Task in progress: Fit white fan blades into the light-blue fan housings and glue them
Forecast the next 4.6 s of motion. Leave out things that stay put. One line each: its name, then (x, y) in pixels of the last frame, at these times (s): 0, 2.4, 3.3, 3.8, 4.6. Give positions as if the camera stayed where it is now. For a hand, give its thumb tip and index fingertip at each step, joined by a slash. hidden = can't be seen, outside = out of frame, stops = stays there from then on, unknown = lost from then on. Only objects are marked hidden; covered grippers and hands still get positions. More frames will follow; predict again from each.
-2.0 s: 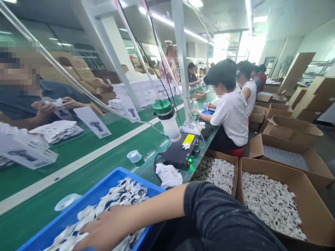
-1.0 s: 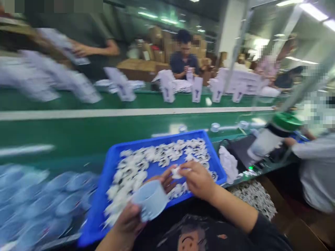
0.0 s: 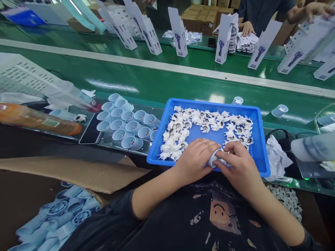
translucent glue dispenser with green cap: (317, 148) hidden outside outside outside
light-blue fan housing: (215, 158) (216, 99) stops
light-blue fan housing: hidden (217, 141) (242, 176) (201, 141) (206, 143)
left hand: (217, 161)/(222, 149) (222, 156)/(232, 133) (259, 200)/(265, 171) (212, 148)/(207, 132) (212, 152)/(210, 136)

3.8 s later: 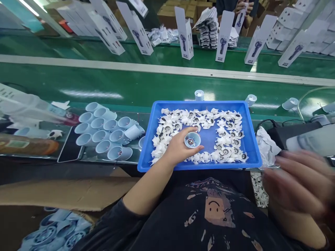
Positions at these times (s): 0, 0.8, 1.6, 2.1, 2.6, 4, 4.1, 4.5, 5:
translucent glue dispenser with green cap: (315, 141) (315, 141) (315, 141) (315, 141) (315, 141) (315, 141) outside outside hidden
light-blue fan housing: (192, 140) (193, 143) (205, 158) (200, 145) (173, 91) (200, 94) stops
light-blue fan housing: (134, 132) (134, 132) (134, 132) (134, 132) hidden hidden (126, 112) (209, 157) (246, 176)
white fan blade: hidden hidden (212, 155) (203, 144) hidden hidden hidden hidden hidden
left hand: (203, 146)/(197, 131) (204, 150)/(200, 135) (212, 163)/(214, 147) (208, 157)/(205, 132) (180, 98)/(172, 86) unknown
right hand: (247, 153)/(241, 144) (224, 140)/(228, 137) (213, 158)/(209, 154) (234, 167)/(227, 173) (246, 176)/(239, 175) outside outside outside unknown

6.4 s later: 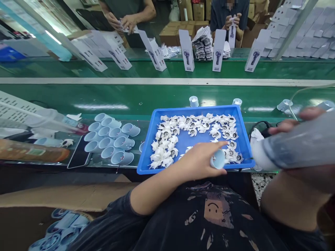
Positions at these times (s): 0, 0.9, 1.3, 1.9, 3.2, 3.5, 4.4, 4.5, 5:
translucent glue dispenser with green cap: hidden hidden (318, 134) (318, 134) (318, 134) (318, 134) (318, 134) (329, 123) (318, 128)
light-blue fan housing: (218, 159) (196, 135) (197, 134) (209, 156) (175, 102) stops
light-blue fan housing: (124, 143) (124, 143) (124, 143) (124, 143) hidden hidden (119, 116) (139, 119) (225, 159)
white fan blade: hidden hidden (210, 136) (200, 151) hidden hidden hidden hidden hidden
left hand: (222, 171)/(225, 144) (184, 140)/(179, 126) (179, 141)/(178, 123) (198, 159)/(204, 143) (132, 123)/(135, 113) (126, 143)/(116, 131) (123, 127)/(120, 89) (151, 134)/(150, 100) (232, 180)/(235, 151)

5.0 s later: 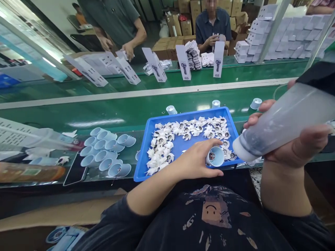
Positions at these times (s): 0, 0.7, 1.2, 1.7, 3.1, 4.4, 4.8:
translucent glue dispenser with green cap: (291, 117) (271, 126) (271, 136) (277, 133) stops
light-blue fan housing: (215, 156) (223, 167) (205, 154) (166, 138) (185, 151) (156, 110) (163, 109)
left hand: (222, 174)/(223, 147) (233, 176)/(227, 163) (209, 163)/(208, 142) (172, 140)/(166, 131) (186, 151)/(184, 138) (162, 107)/(158, 105) (122, 127)/(118, 122)
right hand: (311, 111)/(272, 107) (310, 95)/(248, 102) (287, 117)/(264, 93) (195, 154)/(194, 147) (184, 147)/(183, 148) (221, 161)/(216, 156) (209, 156)/(202, 155)

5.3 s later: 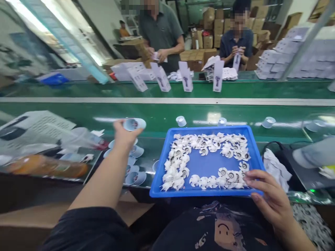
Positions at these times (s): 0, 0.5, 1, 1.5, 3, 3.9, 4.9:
translucent glue dispenser with green cap: (317, 153) outside (307, 157) (296, 159) (308, 167) stops
light-blue fan housing: (134, 125) (206, 150) (244, 192) (244, 191) (197, 156) (208, 174) (194, 151)
white fan blade: hidden hidden hidden hidden (216, 154) (213, 174) (197, 150)
left hand: (144, 126)/(132, 118) (210, 162)/(214, 140) (262, 205)/(253, 188) (254, 205)/(250, 181) (200, 165)/(197, 146) (214, 182)/(212, 160) (198, 156)/(195, 137)
right hand: (255, 191)/(249, 185) outside unknown

